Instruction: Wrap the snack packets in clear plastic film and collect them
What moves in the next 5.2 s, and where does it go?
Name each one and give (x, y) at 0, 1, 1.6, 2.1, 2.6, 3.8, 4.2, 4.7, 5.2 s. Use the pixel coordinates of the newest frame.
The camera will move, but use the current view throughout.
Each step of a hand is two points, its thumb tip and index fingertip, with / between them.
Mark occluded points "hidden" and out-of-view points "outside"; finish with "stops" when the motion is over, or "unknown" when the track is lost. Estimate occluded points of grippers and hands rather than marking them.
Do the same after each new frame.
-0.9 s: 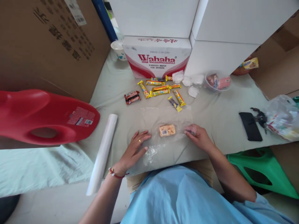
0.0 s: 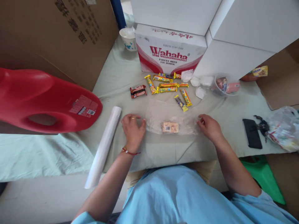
pale orange snack packet: (171, 127) (167, 127) (165, 127) (165, 127) (167, 124) (168, 128) (170, 130) (199, 100) (223, 76)
clear plastic film sheet: (171, 121) (163, 123) (171, 128) (173, 128) (175, 126) (168, 128) (169, 130) (200, 99) (223, 76)
left hand: (143, 120)/(141, 119) (162, 132)/(166, 134) (156, 125)/(154, 123) (159, 128)/(159, 129) (167, 139)/(173, 128) (162, 135)/(160, 129) (170, 133)/(169, 131) (152, 147)/(156, 145) (154, 147)/(158, 145)
right hand: (198, 120)/(197, 118) (170, 131)/(163, 130) (169, 135)/(161, 130) (170, 136)/(163, 132) (188, 128)/(188, 124) (171, 122)/(167, 126) (172, 134)/(172, 122) unknown

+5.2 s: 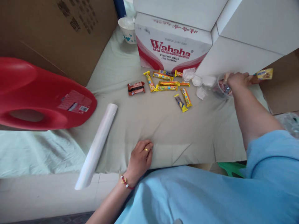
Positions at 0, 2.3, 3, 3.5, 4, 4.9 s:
pale orange snack packet: (227, 78) (232, 81) stops
clear plastic film sheet: (227, 78) (233, 80) stops
clear plastic film sheet: (202, 93) (202, 93) (202, 88) (184, 130) (176, 134) (180, 138)
clear round plastic tub: (226, 87) (229, 86) (234, 88) stops
left hand: (150, 148)/(155, 146) (151, 146)/(154, 146) (150, 147)/(154, 147) (160, 144)/(162, 143) (175, 141)/(172, 143) (182, 154)/(175, 141)
right hand: (230, 71)/(237, 77) (230, 100)/(230, 97) (199, 87)/(201, 89) (187, 134)/(185, 131) (181, 138)/(177, 137) (192, 136)/(191, 137)

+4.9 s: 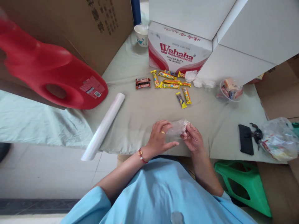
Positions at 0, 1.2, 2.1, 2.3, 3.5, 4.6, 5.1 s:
clear plastic film sheet: (177, 128) (174, 121) (172, 125) (174, 124) (165, 132) (170, 125) (166, 128)
left hand: (177, 140)/(171, 129) (152, 121)/(150, 122) (164, 124)/(159, 124) (159, 120)/(158, 126) (134, 126)/(133, 125) (151, 119)/(153, 111) (152, 120)/(152, 111)
right hand: (187, 125)/(187, 128) (192, 126)/(191, 124) (183, 120)/(183, 120) (194, 140)/(191, 139) (189, 120)/(188, 122) (195, 120)/(193, 118) (143, 89)/(139, 77)

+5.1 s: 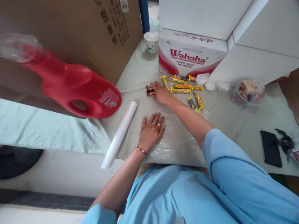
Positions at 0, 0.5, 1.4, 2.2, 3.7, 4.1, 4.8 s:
clear plastic film sheet: (178, 138) (178, 138) (178, 138) (178, 138) (178, 138) (181, 134) (183, 121)
red-brown snack packet: (152, 90) (186, 118) (181, 130) stops
dark snack bar with yellow ends: (192, 104) (192, 104) (192, 104) (213, 90) (182, 129) stops
left hand: (164, 127)/(164, 117) (164, 127)/(165, 117) (164, 127)/(165, 117) (164, 126)/(165, 117) (157, 127)/(157, 117) (152, 147)/(157, 147) (162, 115)/(160, 118)
right hand: (154, 96)/(150, 84) (184, 123)/(182, 113) (182, 134)/(178, 127) (210, 93)/(209, 89) (193, 140)/(190, 133) (198, 163)/(195, 161) (203, 123)/(200, 124)

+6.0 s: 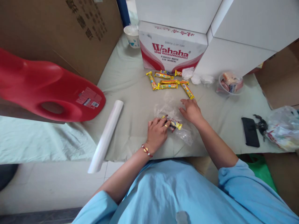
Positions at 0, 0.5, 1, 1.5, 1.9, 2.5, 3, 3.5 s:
clear plastic film sheet: (174, 122) (175, 123) (166, 117) (166, 122) (177, 124) (175, 128) (176, 129) (168, 126)
red-brown snack packet: (170, 125) (171, 126) (167, 121) (164, 123) (171, 123) (170, 124) (170, 124) (168, 127)
dark snack bar with yellow ends: (172, 122) (174, 123) (168, 117) (165, 119) (172, 121) (172, 122) (173, 123) (167, 126)
left hand: (166, 127)/(172, 122) (169, 127)/(173, 123) (156, 123)/(160, 118) (160, 119)/(159, 115) (171, 127)/(174, 120) (172, 132)/(173, 120) (172, 133)/(175, 121) (173, 140)/(176, 139)
right hand: (179, 109)/(179, 103) (179, 108)/(180, 109) (166, 127)/(162, 120) (171, 130)/(163, 124) (171, 135)/(164, 134) (187, 131)/(187, 131) (185, 130)/(187, 131) (166, 119)/(165, 121)

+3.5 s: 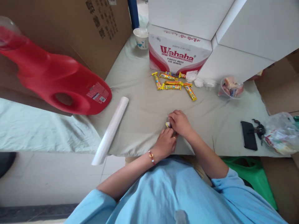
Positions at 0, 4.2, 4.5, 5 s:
pale orange snack packet: (230, 83) (255, 79) (253, 83) (250, 91)
clear plastic film sheet: (231, 82) (255, 79) (253, 83) (250, 91)
clear plastic film sheet: (170, 124) (262, 77) (261, 81) (259, 89)
red-brown snack packet: (170, 126) (262, 77) (261, 81) (259, 88)
dark snack bar with yellow ends: (169, 124) (263, 77) (262, 82) (260, 91)
clear round plastic tub: (231, 89) (255, 83) (253, 87) (249, 95)
left hand: (174, 138)/(177, 137) (149, 140)/(154, 131) (149, 140)/(154, 131) (149, 141)/(154, 133)
right hand: (169, 118)/(168, 120) (250, 88)/(251, 88) unknown

